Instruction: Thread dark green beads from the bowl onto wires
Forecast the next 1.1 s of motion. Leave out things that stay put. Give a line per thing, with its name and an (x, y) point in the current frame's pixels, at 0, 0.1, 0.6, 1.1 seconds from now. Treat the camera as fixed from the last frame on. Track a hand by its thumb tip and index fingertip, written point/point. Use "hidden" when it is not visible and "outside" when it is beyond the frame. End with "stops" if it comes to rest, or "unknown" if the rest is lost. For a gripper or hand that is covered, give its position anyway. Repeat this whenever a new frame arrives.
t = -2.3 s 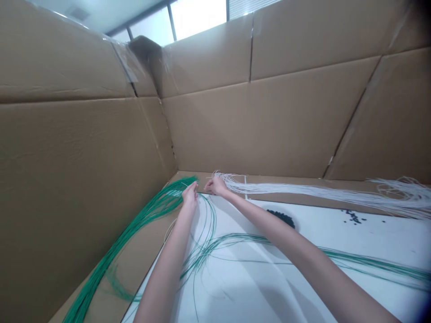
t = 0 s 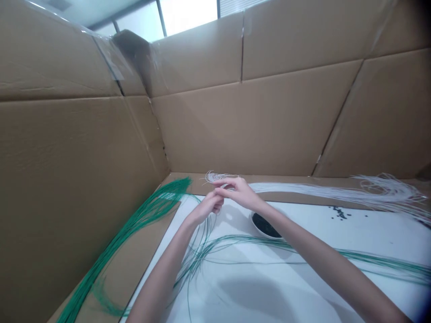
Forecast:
thin white wire: (220, 189) (226, 191) (265, 196) (279, 204)
left hand: (225, 193)/(221, 198) (232, 194)/(230, 201) (264, 198)/(268, 210) (283, 210)/(279, 225)
right hand: (219, 188)/(212, 185) (229, 191)/(223, 189) (273, 198)/(269, 190) (284, 206)/(279, 200)

